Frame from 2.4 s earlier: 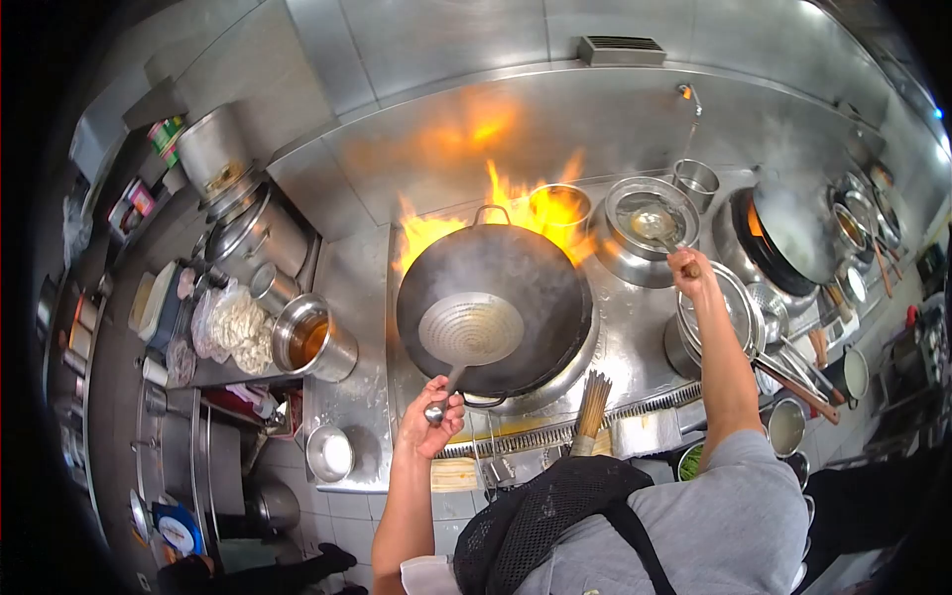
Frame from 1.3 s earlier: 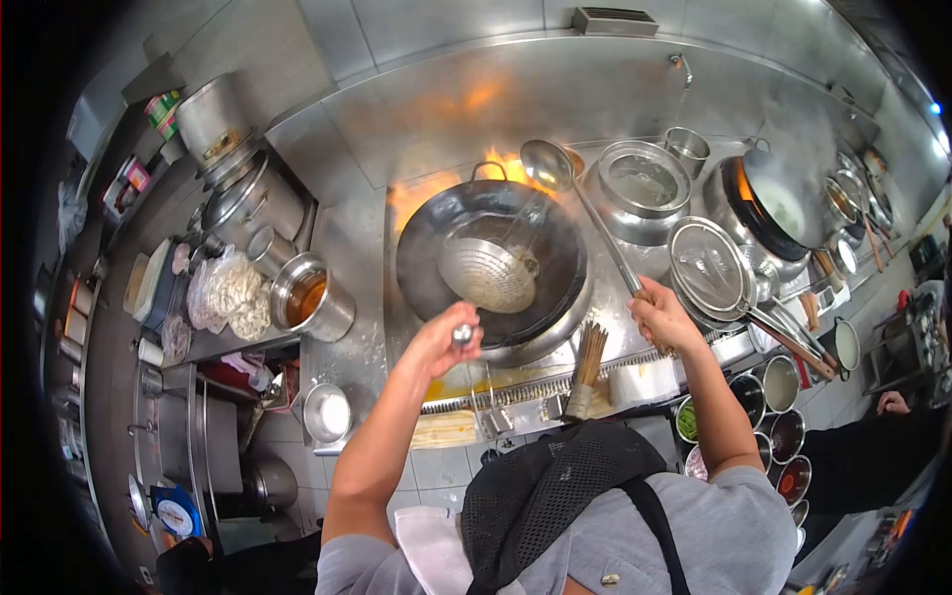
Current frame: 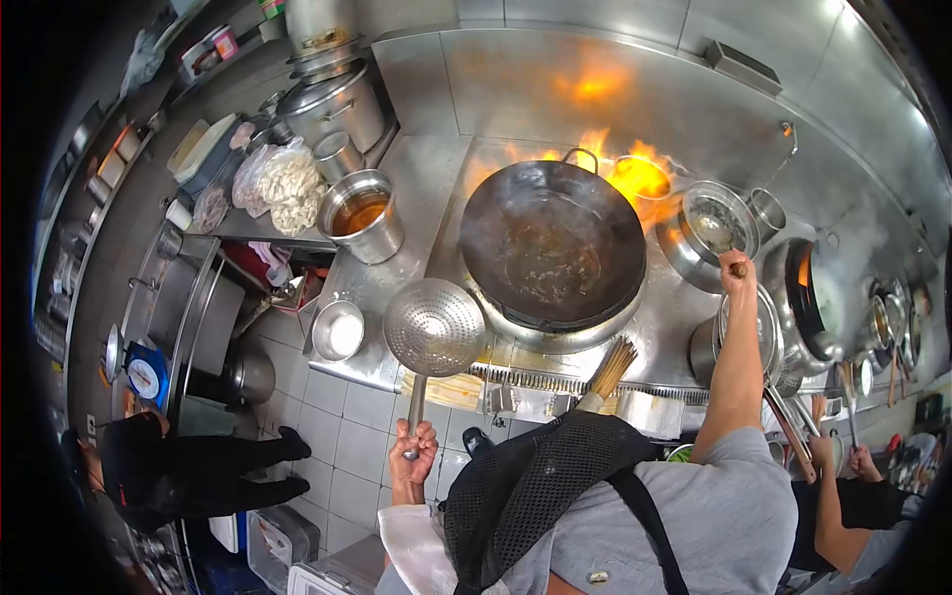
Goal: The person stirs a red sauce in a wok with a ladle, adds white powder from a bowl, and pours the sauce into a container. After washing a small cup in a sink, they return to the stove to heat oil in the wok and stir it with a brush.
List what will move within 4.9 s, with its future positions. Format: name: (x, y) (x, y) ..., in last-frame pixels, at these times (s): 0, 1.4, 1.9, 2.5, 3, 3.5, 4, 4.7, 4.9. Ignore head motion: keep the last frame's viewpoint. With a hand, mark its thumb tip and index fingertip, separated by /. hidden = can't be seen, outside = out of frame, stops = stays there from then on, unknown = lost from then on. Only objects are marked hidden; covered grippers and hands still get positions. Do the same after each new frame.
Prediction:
long steel ladle with wooden grip: (726, 248) (640, 296) (512, 294) (497, 271) (487, 277) (479, 279) stops
bamboo wok brush: (607, 376) (607, 376) (608, 378) (667, 302) (562, 240) (585, 199) (572, 248) (561, 234) (570, 219)
left hand: (415, 438)/(404, 431) (447, 383)/(452, 372) (468, 348)/(473, 321) (437, 297)/(441, 281) (435, 305)/(438, 289) (433, 308)/(437, 291) (431, 310)/(437, 293) (434, 314)/(442, 303) (440, 313)/(445, 307)
right hand: (733, 244)/(735, 250) (616, 393)/(628, 366) (571, 384)/(601, 367) (663, 341)/(673, 310) (578, 253)/(568, 236) (589, 217)/(587, 206) (585, 268)/(569, 248) (577, 247)/(570, 238) (573, 246)/(569, 238)

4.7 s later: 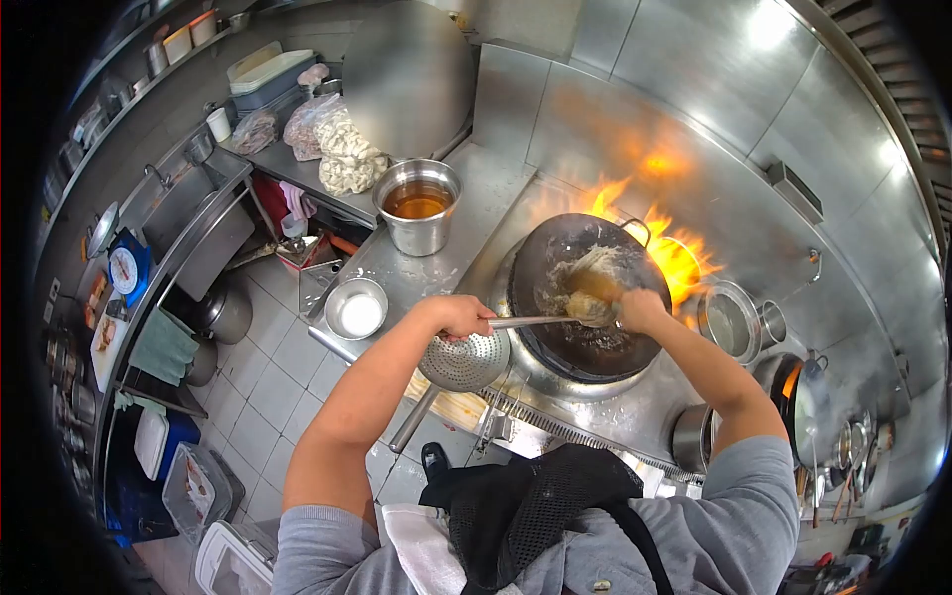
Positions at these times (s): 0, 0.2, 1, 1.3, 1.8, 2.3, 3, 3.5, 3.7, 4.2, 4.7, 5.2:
long steel ladle with wooden grip: (541, 320) (546, 315) (553, 317) (558, 315) (557, 317) (556, 306) (639, 415) (672, 411) stops
bamboo wok brush: (602, 292) (617, 282) (623, 292) (627, 289) (634, 305) (690, 226) (741, 418) (710, 489) (749, 439) (578, 271) (570, 259) (562, 313)
left hand: (491, 330)/(497, 321) (497, 331)/(498, 326) (510, 332)/(511, 319) (520, 336)/(519, 323) (524, 333)/(518, 331) (523, 366)/(517, 364) (598, 460)/(595, 454) (631, 517)/(628, 516) (625, 458)/(632, 453) (583, 371)/(582, 364) (579, 374)/(574, 370) (581, 376)/(576, 372)
right hand: (624, 310)/(620, 300) (623, 308)/(619, 299) (632, 315)/(634, 311) (632, 313)/(634, 310) (644, 328)/(648, 322) (666, 299)/(690, 263) (720, 442)/(741, 426) (686, 511)/(712, 504) (716, 464)/(743, 455) (582, 296)/(585, 278) (574, 279)/(581, 264) (578, 335)/(581, 317)

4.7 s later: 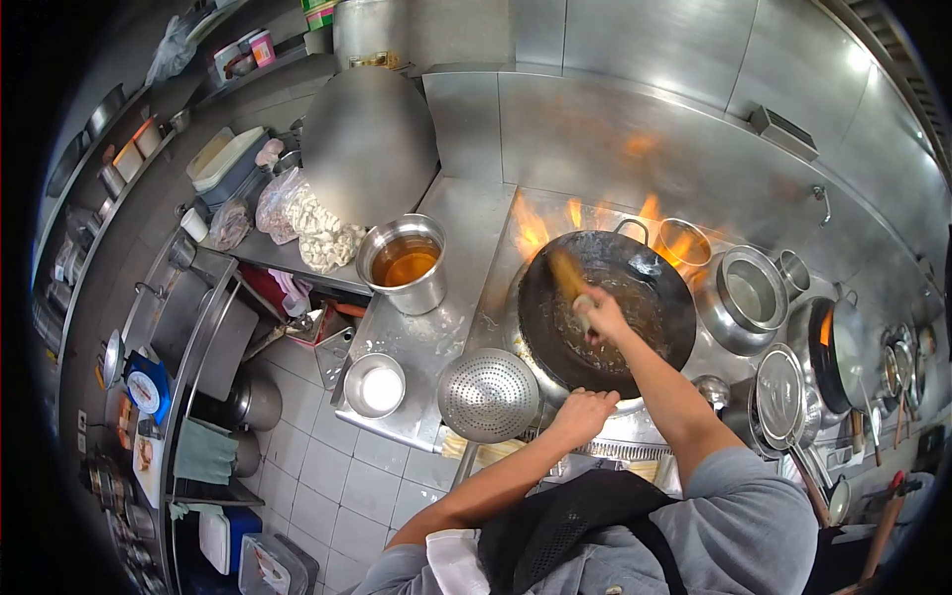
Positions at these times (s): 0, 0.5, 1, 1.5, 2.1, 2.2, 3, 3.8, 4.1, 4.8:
black two-handled wok: (607, 314) (606, 310) (605, 312) (606, 311) (606, 312) (606, 312) (607, 313) (610, 321) (607, 337) (640, 354)
bamboo wok brush: (573, 287) (584, 347) (593, 279) (603, 271) (624, 303) (613, 303) (574, 342) (641, 462) (646, 464) (639, 485)
left hand: (611, 405)/(605, 402) (613, 405)/(607, 403) (612, 403)/(605, 401) (613, 401)/(605, 400) (613, 402)/(606, 403) (614, 403)/(607, 404) (595, 407)/(593, 402) (560, 372)/(559, 391) (554, 397)/(552, 419) (595, 419)/(595, 444)
right hand: (583, 306)/(586, 286) (600, 364)/(600, 342) (596, 303)/(602, 281) (597, 300)/(601, 277) (626, 329)/(630, 310) (612, 326)/(619, 308) (591, 364)/(595, 341) (639, 497)/(657, 477) (669, 495)/(670, 478) (677, 519)/(668, 501)

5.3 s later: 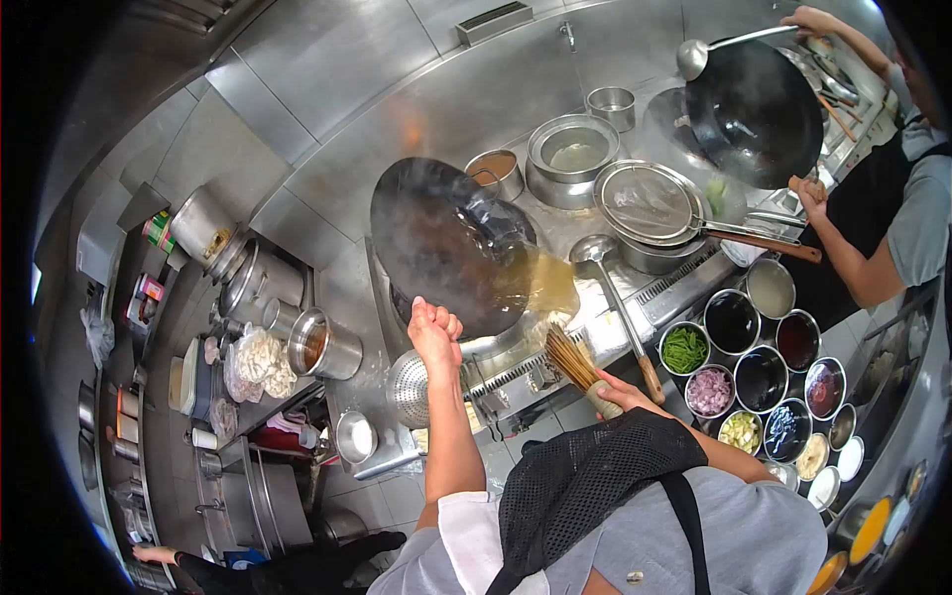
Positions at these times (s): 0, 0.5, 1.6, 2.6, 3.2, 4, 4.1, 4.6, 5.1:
black two-handled wok: (454, 247) (432, 262) (431, 263) (432, 262) (422, 279) (433, 263) (431, 264) (414, 274) (414, 275)
long steel ladle with wooden grip: (619, 305) (619, 305) (590, 163) (575, 155) (518, 234) (583, 160) (579, 161) (503, 193) (408, 324)
bamboo wok brush: (579, 367) (569, 335) stops
left hand: (414, 295)/(429, 317) (395, 322)/(408, 341) (429, 348)/(441, 348) (460, 320)/(455, 325) (452, 327)/(446, 333) (458, 320)/(450, 327) (459, 321)/(450, 327) (443, 327)/(431, 319) (396, 379)/(377, 362)
right hand: (600, 387)/(597, 370) (559, 365)/(564, 333) (579, 168)/(584, 169) (564, 146)/(553, 154) (519, 253)/(495, 257) (572, 165)/(571, 170) (569, 153)/(562, 158) (497, 199)/(471, 207) (431, 351)/(434, 351)

